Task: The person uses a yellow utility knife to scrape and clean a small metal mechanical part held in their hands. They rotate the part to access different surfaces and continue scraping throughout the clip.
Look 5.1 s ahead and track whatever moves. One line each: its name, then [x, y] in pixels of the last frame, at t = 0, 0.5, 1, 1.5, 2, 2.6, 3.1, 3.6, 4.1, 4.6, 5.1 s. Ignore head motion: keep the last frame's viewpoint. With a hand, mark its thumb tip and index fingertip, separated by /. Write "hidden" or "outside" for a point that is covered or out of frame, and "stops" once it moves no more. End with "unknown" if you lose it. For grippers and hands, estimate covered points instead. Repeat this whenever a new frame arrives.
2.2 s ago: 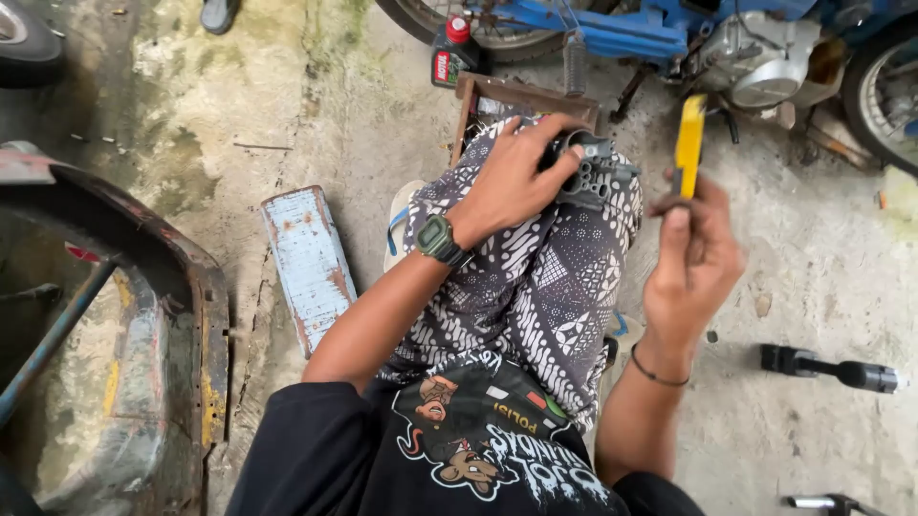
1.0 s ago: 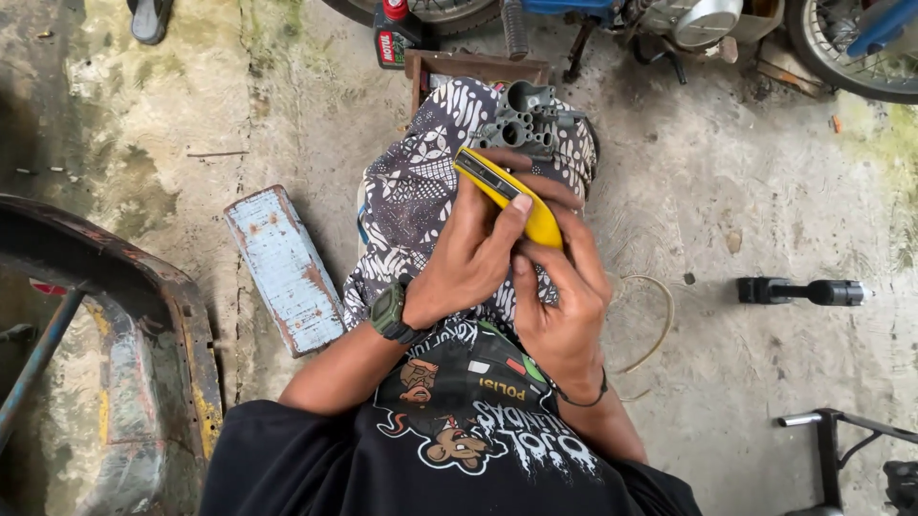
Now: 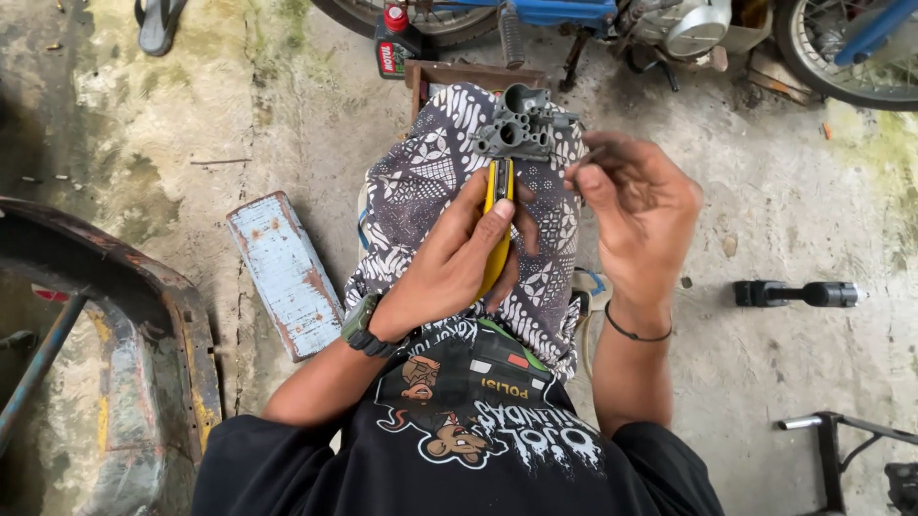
small metal knife blade: [588, 158] [587, 143] [571, 144] [562, 142] [559, 154] [541, 161] [540, 143] [530, 150] [527, 152] [525, 154] [520, 158]
left hand: [500, 203]/[535, 198] [508, 218]/[537, 211] [516, 217]/[546, 209] [512, 216]/[544, 202] [508, 213]/[517, 209] [513, 225]/[539, 203] [521, 227]/[547, 206] [517, 225]/[542, 201] [513, 222]/[537, 203] [515, 221]/[537, 208] [516, 233]/[540, 205]
right hand: [581, 170]/[582, 144] [586, 144]/[578, 143] [564, 151]/[564, 142] [562, 147]/[551, 136] [549, 165]/[561, 142] [553, 149]/[536, 141] [538, 141]/[526, 115] [525, 155]/[510, 138] [520, 156]/[511, 142] stops

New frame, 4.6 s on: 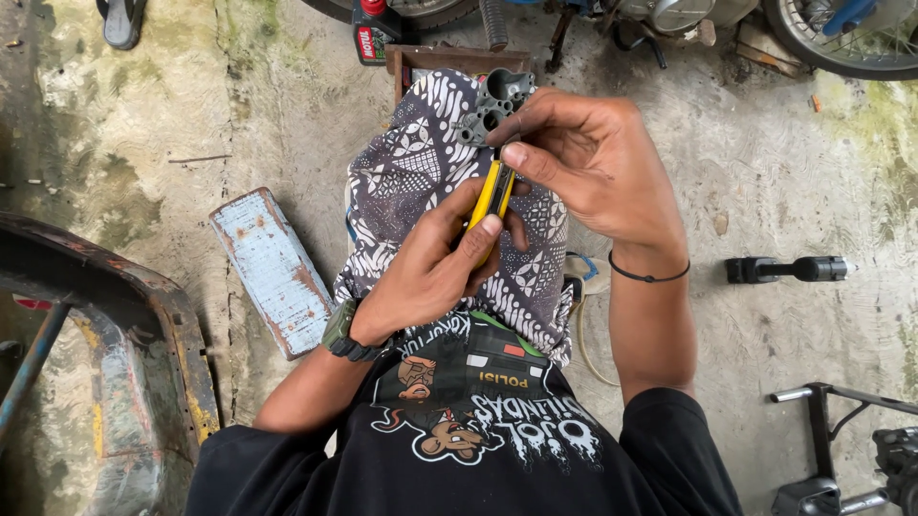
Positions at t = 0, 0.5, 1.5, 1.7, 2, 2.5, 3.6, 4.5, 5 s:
yellow utility knife: [489, 209] [488, 210] [472, 195] [469, 192] [471, 199] [465, 192] [588, 197] [545, 154] [563, 170]
grey metal carburetor body: [498, 106] [498, 106] [498, 106] [498, 106] [498, 106] [498, 106] [519, 88] [435, 53] [460, 62]
small metal knife blade: [506, 146] [501, 151] [482, 138] [478, 139] [474, 134] [462, 134] [610, 144] [550, 97] [520, 128]
left hand: [498, 217]/[522, 202] [500, 230]/[524, 198] [484, 205]/[488, 218] [479, 200]/[486, 208] [444, 194]/[490, 212] [444, 197]/[487, 221] [529, 131]/[495, 70] [389, 59]/[418, 43] [454, 117]/[421, 39]
right hand: [501, 151]/[488, 139] [501, 153]/[489, 139] [492, 197]/[469, 151] [482, 203]/[452, 163] [468, 197]/[445, 161] [466, 190]/[449, 178] [589, 199]/[583, 194] [536, 175]/[554, 147] [559, 193]/[578, 164]

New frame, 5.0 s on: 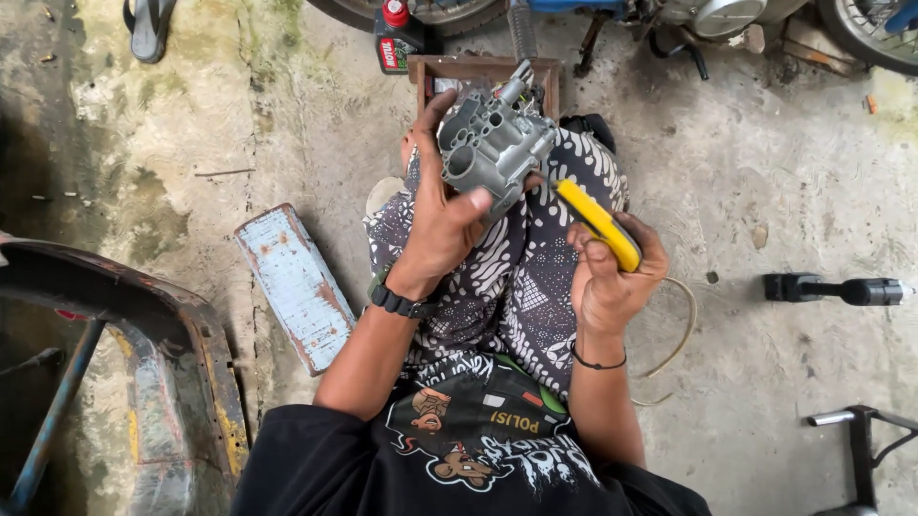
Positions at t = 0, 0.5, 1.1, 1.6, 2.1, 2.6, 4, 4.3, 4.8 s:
yellow utility knife: [600, 224] [653, 239] [634, 241] [626, 281] [626, 284] [618, 284] [614, 292] stops
grey metal carburetor body: [495, 151] [517, 183] [529, 184] [542, 194] [553, 199] stops
small metal knife blade: [552, 178] [571, 216] [567, 184] [575, 213] [573, 216] [566, 214] [582, 220] stops
left hand: [485, 190]/[449, 93] [518, 212]/[480, 137] [528, 205]/[511, 162] [531, 215]/[524, 173] [542, 223]/[529, 184] [540, 224]/[527, 186] [559, 229]/[544, 195] stops
right hand: [595, 249]/[616, 217] [688, 258]/[691, 220] [622, 232]/[651, 181] [592, 244]/[608, 228] [590, 231]/[603, 234] [581, 230]/[598, 235] [582, 235]/[599, 245] stops

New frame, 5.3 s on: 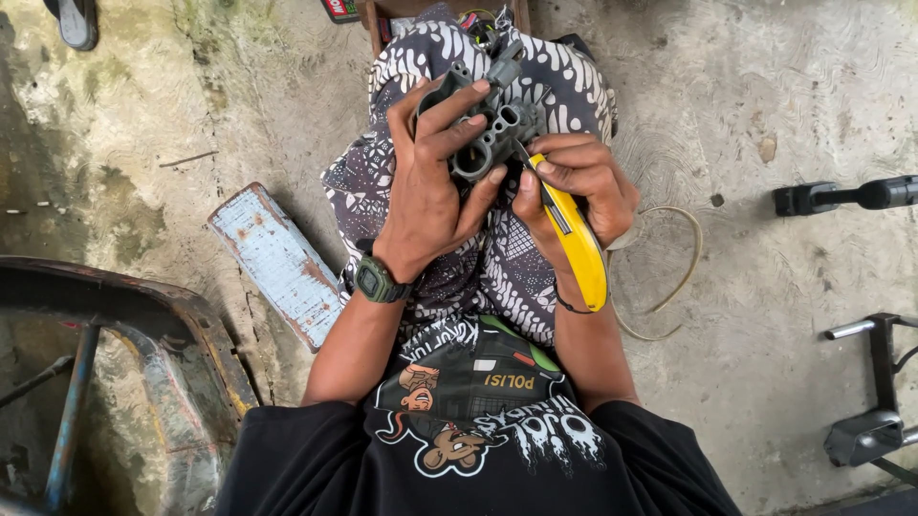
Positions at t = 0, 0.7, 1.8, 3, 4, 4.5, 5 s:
yellow utility knife: [571, 232] [573, 231] [570, 233] [560, 231] [574, 211] [550, 200] [547, 206]
grey metal carburetor body: [489, 126] [490, 126] [487, 127] [480, 126] [434, 107] [411, 112] [418, 112]
small metal knife blade: [524, 151] [525, 151] [522, 153] [507, 153] [496, 134] [467, 122] [471, 126]
left hand: [502, 165]/[476, 128] [504, 168]/[477, 129] [500, 170]/[474, 129] [491, 169]/[466, 125] [439, 147]/[410, 112] [445, 143]/[398, 110] [447, 142]/[405, 115]
right hand: [525, 170]/[546, 179] [527, 167]/[549, 180] [525, 171]/[544, 181] [505, 182]/[526, 179] [500, 135]/[529, 145] [469, 124]/[499, 134] [471, 128]/[502, 138]

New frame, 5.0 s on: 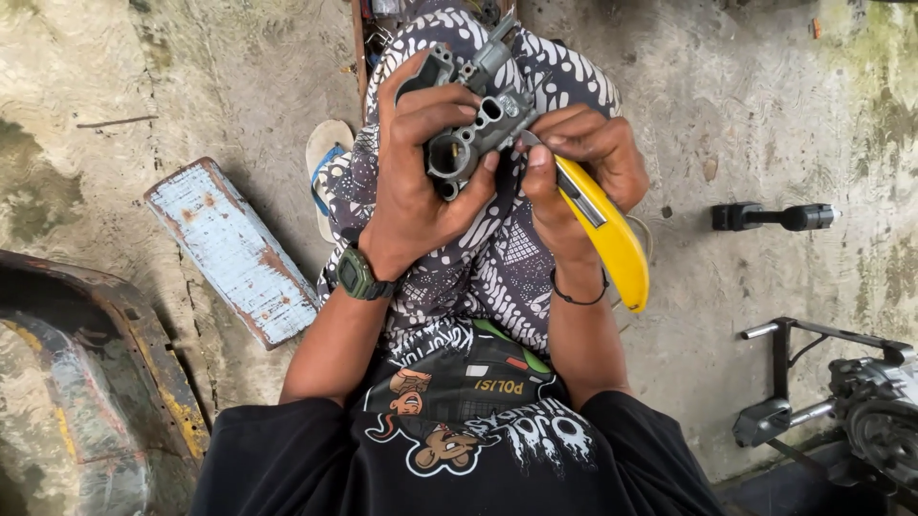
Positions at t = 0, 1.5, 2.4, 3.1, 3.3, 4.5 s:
yellow utility knife: [605, 229] [618, 225] [650, 166] [601, 116] [596, 135] [554, 137]
grey metal carburetor body: [475, 118] [481, 122] [486, 14] [459, 45] [469, 43] [466, 25]
small metal knife blade: [532, 139] [536, 142] [602, 62] hidden hidden hidden
left hand: [498, 151]/[465, 119] [502, 153]/[471, 125] outside [403, 35]/[417, 7] [408, 27]/[428, 2] [415, 30]/[424, 24]
right hand: [537, 142]/[559, 155] [542, 143]/[565, 154] [617, 129]/[634, 73] [542, 232]/[611, 29] [603, 204]/[579, 97] [509, 145]/[533, 107]

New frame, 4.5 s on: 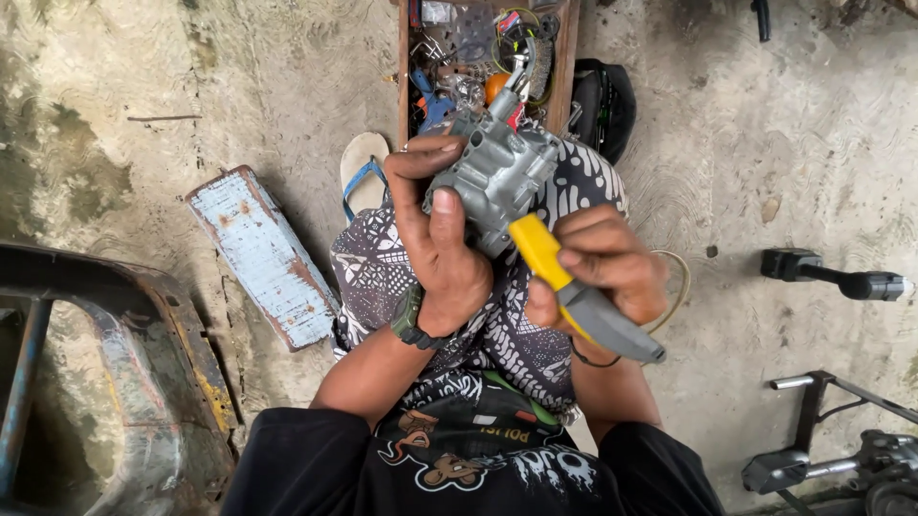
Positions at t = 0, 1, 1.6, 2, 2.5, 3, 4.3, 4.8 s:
left hand: [437, 190]/[451, 164] [445, 197]/[455, 171] [454, 201]/[460, 175] [457, 203]/[462, 176] [452, 201]/[461, 175] [442, 193]/[457, 166] [437, 197]/[453, 167] [433, 195]/[449, 166]
right hand: [530, 281]/[559, 261] [543, 269]/[574, 256] [534, 280]/[562, 270] [543, 276]/[576, 262] [536, 281]/[562, 266] [524, 287]/[554, 267] [548, 266]/[574, 253] [542, 264]/[569, 251]

